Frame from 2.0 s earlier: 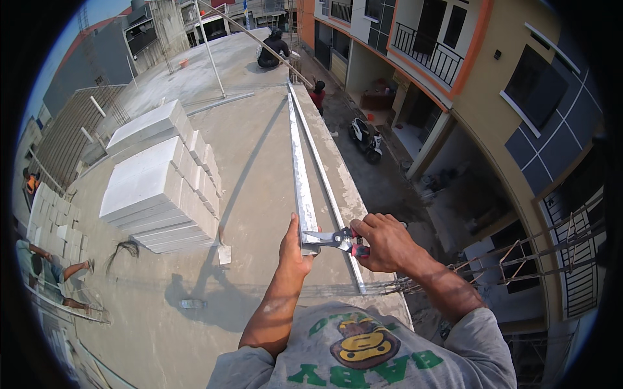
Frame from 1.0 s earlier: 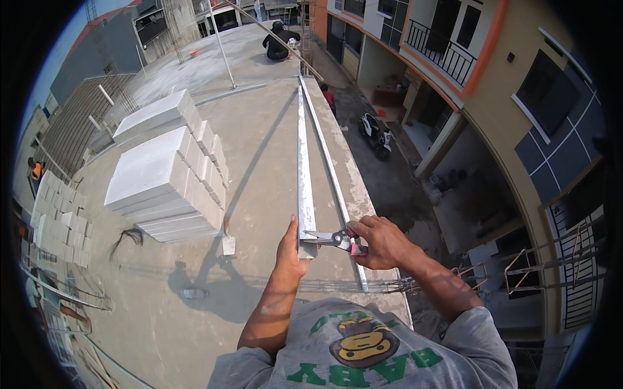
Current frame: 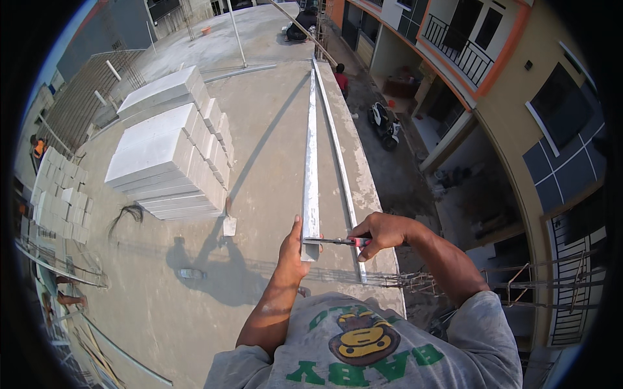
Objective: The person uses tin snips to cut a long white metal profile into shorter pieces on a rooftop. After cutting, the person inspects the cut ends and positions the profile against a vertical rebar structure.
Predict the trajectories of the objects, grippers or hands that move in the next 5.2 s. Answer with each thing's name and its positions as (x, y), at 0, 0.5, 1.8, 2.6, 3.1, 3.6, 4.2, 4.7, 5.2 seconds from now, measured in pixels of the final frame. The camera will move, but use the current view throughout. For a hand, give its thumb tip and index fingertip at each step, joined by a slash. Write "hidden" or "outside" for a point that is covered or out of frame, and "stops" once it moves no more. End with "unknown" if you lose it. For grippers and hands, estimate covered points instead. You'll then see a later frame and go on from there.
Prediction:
long white metal profile: (311, 175) (322, 156) (339, 145) (345, 143) (333, 150) (315, 161) (308, 165) (314, 165) (307, 169)
red-handled tin snips: (349, 241) (388, 233) (376, 264) (375, 258) (373, 245) (350, 249) (343, 245) (348, 248) (342, 246)
left hand: (295, 216)/(311, 221) (308, 184)/(330, 192) (327, 169)/(352, 181) (337, 172)/(356, 184) (323, 183)/(344, 191) (299, 197)/(327, 208) (290, 202)/(316, 209) (300, 205)/(325, 214) (290, 209)/(316, 219)
right hand: (364, 261)/(353, 243) (388, 264)/(386, 230) (361, 278)/(385, 253) (363, 277)/(386, 258) (372, 264)/(386, 233) (354, 269)/(361, 240) (351, 268)/(347, 243) (354, 266)/(352, 239) (348, 268)/(337, 248)

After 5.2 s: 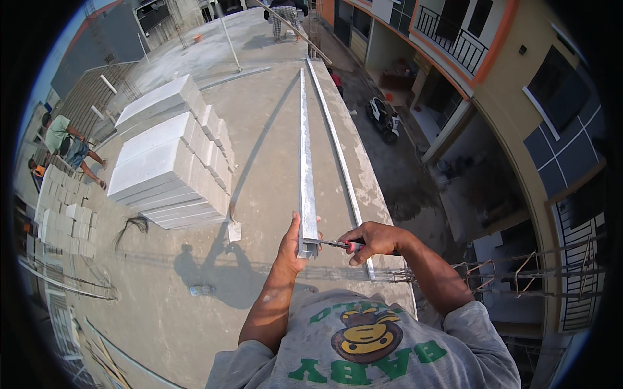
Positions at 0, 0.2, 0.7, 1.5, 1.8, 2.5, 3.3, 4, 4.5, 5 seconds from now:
long white metal profile: (307, 170) (310, 164) (317, 148) (281, 140) (298, 144) (311, 149) (319, 153) (315, 148) (285, 145) (257, 127)
red-handled tin snips: (347, 245) (356, 239) (378, 255) (351, 262) (360, 255) (377, 265) (381, 263) (378, 256) (344, 223) (312, 195)
left hand: (293, 212)/(319, 220) (297, 198)/(325, 208) (303, 171)/(331, 186) (253, 169)/(292, 175) (281, 171)/(310, 185) (311, 175)/(322, 185) (321, 183)/(326, 185) (310, 174)/(319, 178) (268, 158)/(297, 173) (236, 143)/(265, 154)
right hand: (354, 267)/(342, 247) (363, 266)/(353, 238) (375, 271)/(372, 243) (350, 276)/(338, 265) (357, 270)/(347, 262) (371, 273)/(366, 269) (377, 271)/(370, 266) (374, 280)/(381, 249) (364, 236)/(356, 207) (331, 200)/(321, 172)

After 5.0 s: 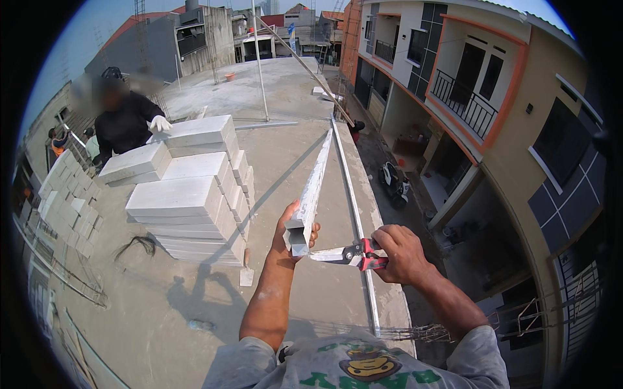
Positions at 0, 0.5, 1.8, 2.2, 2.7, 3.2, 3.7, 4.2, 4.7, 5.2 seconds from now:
long white metal profile: (313, 188) (307, 174) (286, 170) (285, 169) (290, 167) (296, 168) (306, 163) (319, 162) (346, 160) (393, 170)
red-handled tin snips: (360, 255) (344, 217) (325, 213) (312, 213) (318, 216) (326, 240) (338, 194) (368, 199) (399, 248) (398, 265)
left hand: (293, 198)/(316, 213) (272, 188)/(304, 197) (257, 184)/(283, 190) (261, 180)/(279, 180) (267, 176)/(289, 181) (276, 176)/(296, 181) (292, 173)/(308, 180) (303, 161)/(322, 171) (340, 162)/(357, 171) (397, 174)/(408, 190)
right hand: (374, 260)/(372, 236) (360, 215)/(352, 191) (342, 213)/(331, 183) (346, 211)/(324, 186) (350, 208)/(334, 189) (359, 210)/(346, 195) (375, 194)/(360, 177) (402, 209)/(393, 181) (384, 276)/(380, 254) (399, 287)/(381, 266)

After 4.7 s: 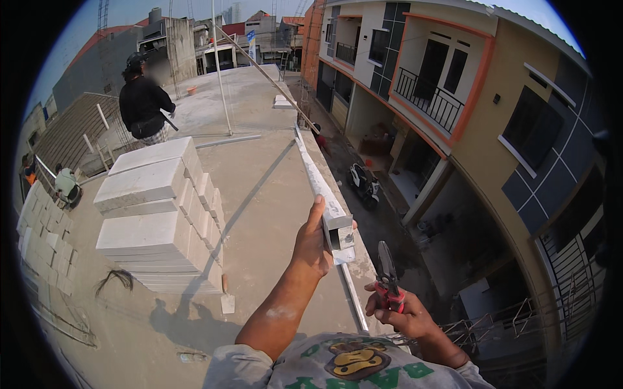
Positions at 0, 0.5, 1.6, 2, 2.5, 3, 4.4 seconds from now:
long white metal profile: (321, 193) (374, 196) (348, 184) (341, 181) (339, 187) (361, 183) (372, 206)
red-handled tin snips: (389, 284) (389, 299) (363, 294) (353, 286) (353, 282) (394, 286) (419, 312)
left hand: (316, 198)/(335, 203) (380, 202)/(391, 215) (336, 190)/(354, 197) (322, 188)/(342, 196) (328, 196)/(344, 205) (392, 204)/(405, 219) (448, 274)/(440, 274)
right hand: (377, 315)/(369, 291) (393, 323)/(370, 300) (390, 319)/(334, 314) (366, 310)/(332, 302) (368, 307)/(336, 300) (398, 293)/(386, 281) (422, 303)/(413, 305)

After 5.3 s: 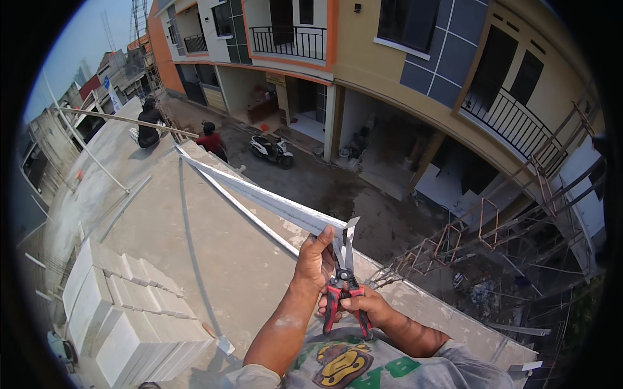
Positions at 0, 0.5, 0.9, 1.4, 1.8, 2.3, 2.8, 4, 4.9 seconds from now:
long white metal profile: (271, 200) (276, 196) (281, 197) (284, 193) (292, 210) (287, 213) (287, 206) (210, 193) (226, 184)
red-handled tin snips: (344, 284) (342, 276) (353, 275) (353, 270) (365, 292) (363, 304) (387, 290) (298, 228) (335, 227)
left hand: (324, 227)/(336, 226) (330, 222)/(342, 221) (346, 225)/(353, 225) (351, 219)/(354, 218) (369, 245)/(367, 242) (364, 251)/(364, 250) (342, 233)/(345, 233) (200, 207)/(234, 194) (244, 189)/(268, 186)
right hand: (346, 303)/(326, 293) (343, 288)/(325, 280) (354, 284)/(337, 276) (350, 273)/(340, 270) (358, 280)/(357, 285) (352, 301)/(349, 302) (379, 293)/(382, 286) (298, 256)/(313, 228) (318, 244)/(339, 227)

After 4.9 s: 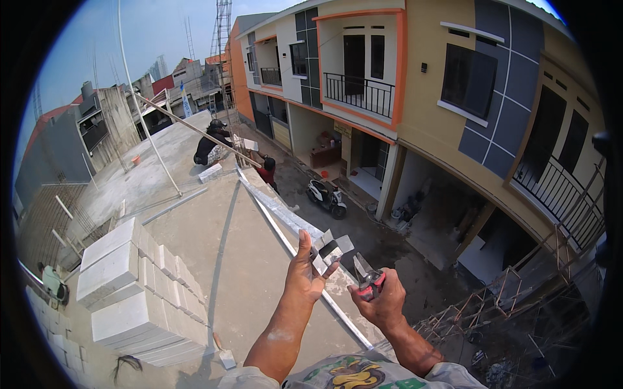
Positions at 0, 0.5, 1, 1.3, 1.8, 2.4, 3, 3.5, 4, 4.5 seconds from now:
long white metal profile: (289, 220) (273, 250) (245, 283) (245, 287) (247, 287) (249, 285) (244, 285) (239, 284) (223, 321) (213, 308)
red-handled tin snips: (370, 282) (382, 320) (366, 361) (366, 368) (327, 357) stops
left hand: (304, 227)/(323, 230) (292, 278)/(304, 281) (254, 332)/(266, 338) (260, 341)/(264, 348) (266, 340)/(271, 346) (263, 340)/(270, 345) (256, 345)/(261, 351) (253, 352)/(257, 357) (202, 388)/(226, 386) outside/(208, 381)
right hand: (352, 289)/(374, 277) (365, 327)/(380, 322) (352, 367)/(370, 358) (351, 372)/(369, 364) (347, 352)/(352, 344) outside (315, 346)/(290, 352) (257, 293)/(266, 299) (221, 293)/(224, 302) (215, 274)/(219, 283)

